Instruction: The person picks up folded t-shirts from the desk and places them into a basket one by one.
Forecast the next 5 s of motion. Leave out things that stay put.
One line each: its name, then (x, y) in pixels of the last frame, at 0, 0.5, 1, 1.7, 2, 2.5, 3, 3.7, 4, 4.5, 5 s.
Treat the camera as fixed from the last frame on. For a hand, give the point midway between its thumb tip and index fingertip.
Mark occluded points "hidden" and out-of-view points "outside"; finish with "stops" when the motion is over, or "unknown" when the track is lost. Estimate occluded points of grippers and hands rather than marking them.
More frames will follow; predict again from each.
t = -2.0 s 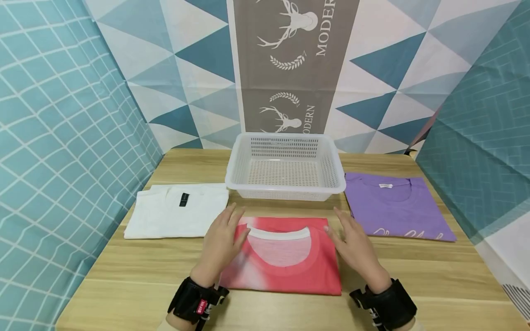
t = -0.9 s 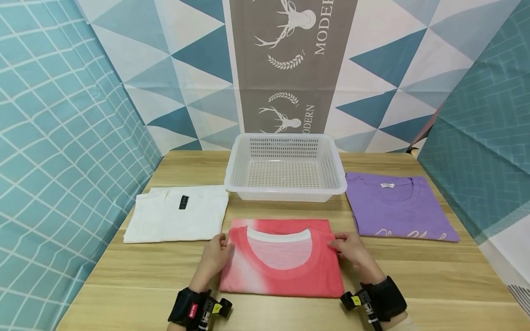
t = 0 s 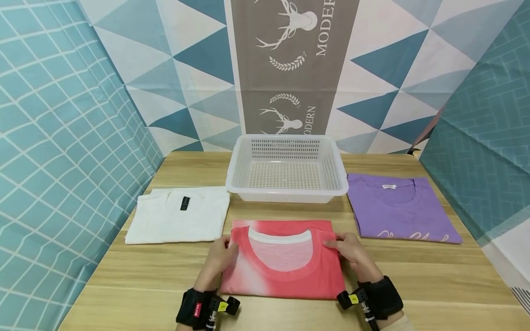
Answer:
pink tie-dye folded t-shirt: (282, 258) (283, 258) (284, 258) (285, 256) (286, 253) (286, 246) (285, 237) (285, 219) (285, 213) (287, 203) (288, 190)
left hand: (230, 248) (230, 244) (231, 244) (232, 241) (233, 239) (230, 234) (228, 226) (228, 209) (227, 203) (229, 191) (230, 177)
right hand: (323, 242) (322, 243) (322, 244) (328, 245) (330, 245) (332, 240) (332, 231) (334, 214) (333, 206) (337, 194) (339, 181)

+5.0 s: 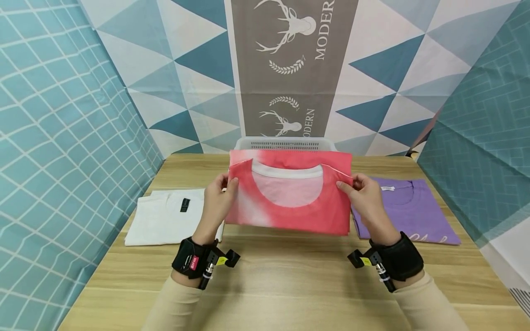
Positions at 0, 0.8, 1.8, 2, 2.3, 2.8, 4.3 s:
pink tie-dye folded t-shirt: (288, 191) (293, 172) (291, 156) (290, 155) (289, 153) (288, 156) (286, 172)
left hand: (230, 178) (236, 160) (236, 145) (236, 144) (235, 143) (237, 146) (242, 167)
right hand: (338, 182) (342, 162) (338, 143) (337, 142) (333, 139) (330, 143) (322, 165)

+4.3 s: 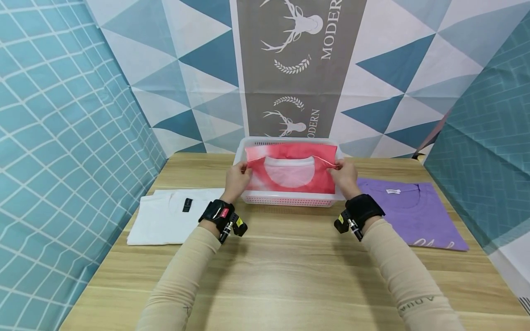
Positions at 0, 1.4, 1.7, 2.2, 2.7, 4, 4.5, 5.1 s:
left hand: (245, 167) (253, 173) (251, 170) (251, 168) (252, 168) (177, 215) (125, 245) (121, 242)
right hand: (327, 167) (318, 175) (318, 173) (320, 171) (317, 169) (238, 220) (228, 235) (214, 238)

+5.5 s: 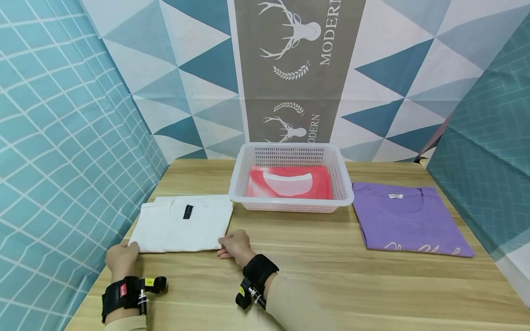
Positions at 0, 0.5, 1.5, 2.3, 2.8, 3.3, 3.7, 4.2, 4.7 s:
white folded t-shirt: (181, 224) (184, 231) (194, 247) (221, 251) (244, 255) (249, 255) (265, 258) (284, 263) (284, 263)
left hand: (123, 252) (124, 256) (133, 258) (162, 262) (187, 260) (199, 249) (212, 254) (231, 256) (235, 244)
right hand: (212, 244) (219, 255) (231, 265) (263, 267) (284, 265) (290, 251) (307, 253) (326, 259) (323, 250)

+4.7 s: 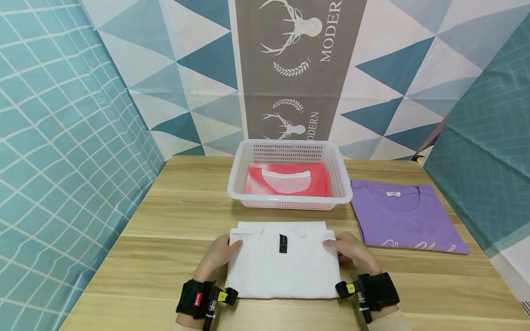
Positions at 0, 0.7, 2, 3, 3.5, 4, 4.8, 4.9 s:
white folded t-shirt: (283, 260) (284, 259) (285, 255) (286, 249) (286, 247) (286, 243) (289, 233) (289, 232)
left hand: (234, 242) (238, 238) (237, 243) (237, 240) (235, 236) (233, 236) (233, 227) (233, 225)
right hand: (322, 248) (317, 244) (323, 244) (326, 242) (327, 240) (329, 237) (335, 227) (335, 225)

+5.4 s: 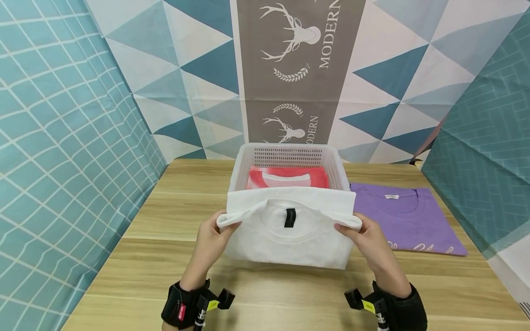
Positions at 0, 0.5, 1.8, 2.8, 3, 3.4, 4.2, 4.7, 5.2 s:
white folded t-shirt: (289, 227) (292, 221) (295, 203) (295, 183) (296, 179) (296, 172) (295, 165) stops
left hand: (234, 220) (237, 212) (239, 195) (241, 173) (242, 168) (243, 160) (244, 154) (243, 153) (245, 157)
right hand: (334, 221) (338, 215) (339, 197) (340, 177) (341, 172) (341, 166) (338, 158) (332, 156) (329, 159)

